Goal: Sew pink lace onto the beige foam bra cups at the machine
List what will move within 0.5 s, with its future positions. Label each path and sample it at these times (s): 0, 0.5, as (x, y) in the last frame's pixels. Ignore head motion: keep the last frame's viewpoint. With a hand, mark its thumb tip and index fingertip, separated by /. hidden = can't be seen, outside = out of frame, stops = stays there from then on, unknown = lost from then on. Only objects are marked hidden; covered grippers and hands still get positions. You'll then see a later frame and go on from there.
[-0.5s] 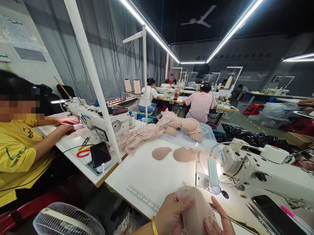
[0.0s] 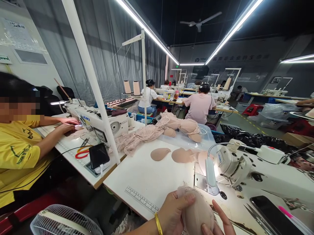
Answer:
beige bra cup with pink lace: (196, 211) (215, 221)

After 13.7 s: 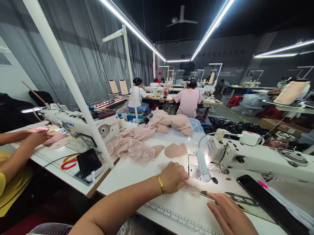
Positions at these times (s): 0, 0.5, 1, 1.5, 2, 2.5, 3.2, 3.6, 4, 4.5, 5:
pink lace piece: (193, 187) (185, 197) (187, 202) (181, 195) (186, 197) (192, 209) (190, 174) (193, 172) (194, 174) (194, 174) (199, 178)
beige foam bra cup: (176, 150) (176, 150) (176, 150) (178, 150) (182, 175) (188, 197) (187, 167) (196, 175) (199, 178) (200, 178) (201, 180)
left hand: (185, 186)/(184, 184) (178, 190)/(178, 186) (183, 188)/(182, 187) (177, 154)/(175, 148) (175, 162)/(175, 165) (182, 213)/(181, 194) (181, 174)/(181, 177) (189, 182)/(189, 183) (192, 183)/(192, 183) (198, 185)/(195, 184) (197, 179)/(195, 177)
right hand: (211, 204)/(208, 196) (192, 197)/(189, 193) (193, 193)/(194, 199) (193, 182)/(192, 189) (200, 174)/(189, 180) (192, 192)/(191, 195) (202, 187)/(194, 183) (208, 184)/(196, 179) (213, 189)/(202, 184) (215, 189)/(204, 187) (214, 185)/(203, 179)

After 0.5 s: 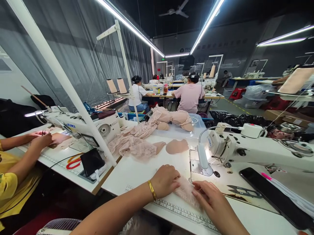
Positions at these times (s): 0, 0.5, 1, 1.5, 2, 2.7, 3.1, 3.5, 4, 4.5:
pink lace piece: (186, 191) (188, 195) (182, 189) (187, 191) (193, 202) (190, 169) (194, 166) (195, 168) (196, 169) (201, 172)
beige foam bra cup: (177, 146) (177, 146) (179, 146) (183, 169) (188, 190) (187, 162) (197, 169) (201, 172) (202, 172) (202, 174)
left hand: (179, 185)/(179, 180) (184, 182)/(183, 181) (178, 150)/(176, 144) (176, 157)/(175, 160) (182, 206)/(182, 188) (181, 169)/(182, 172) (190, 176)/(191, 178) (193, 177)/(193, 178) (199, 179)/(196, 178) (198, 173)/(196, 172)
right hand: (193, 191)/(191, 187) (194, 187)/(195, 192) (194, 176)/(193, 183) (201, 168)/(190, 174) (193, 186)/(192, 189) (203, 181)/(195, 178) (209, 178)/(198, 173) (215, 182)/(203, 178) (216, 182)/(205, 181) (216, 178)/(204, 173)

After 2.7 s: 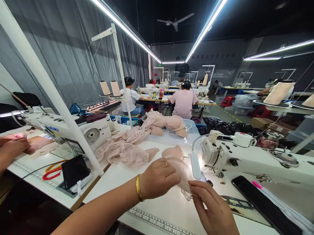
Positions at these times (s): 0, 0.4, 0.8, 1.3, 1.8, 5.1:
pink lace piece: (184, 180) (187, 176) (189, 178) (189, 179) (194, 182) (205, 215)
beige foam bra cup: (181, 172) (190, 179) (194, 182) (195, 183) (196, 185) (205, 215)
left hand: (174, 180)/(175, 184) (184, 187)/(184, 189) (186, 188)/(187, 189) (193, 190)/(190, 189) (192, 183)/(190, 182) (194, 232)/(188, 230)
right hand: (197, 194)/(188, 190) (203, 189)/(191, 184) (208, 194)/(196, 189) (210, 194)/(199, 192) (209, 189)/(198, 183) (205, 203)/(199, 202)

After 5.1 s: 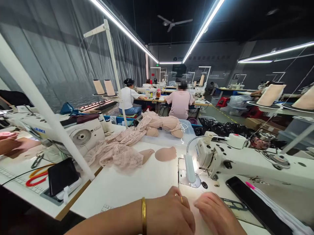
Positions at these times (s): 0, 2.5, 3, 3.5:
pink lace piece: (199, 221) (194, 200) (194, 196) (191, 190)
beige foam bra cup: (199, 221) (194, 197) (194, 194) (191, 190)
left hand: outside (180, 190)/(186, 189) unknown
right hand: (199, 207)/(194, 207) (211, 193)/(201, 185) (211, 186)/(216, 199) (198, 197)/(194, 185)

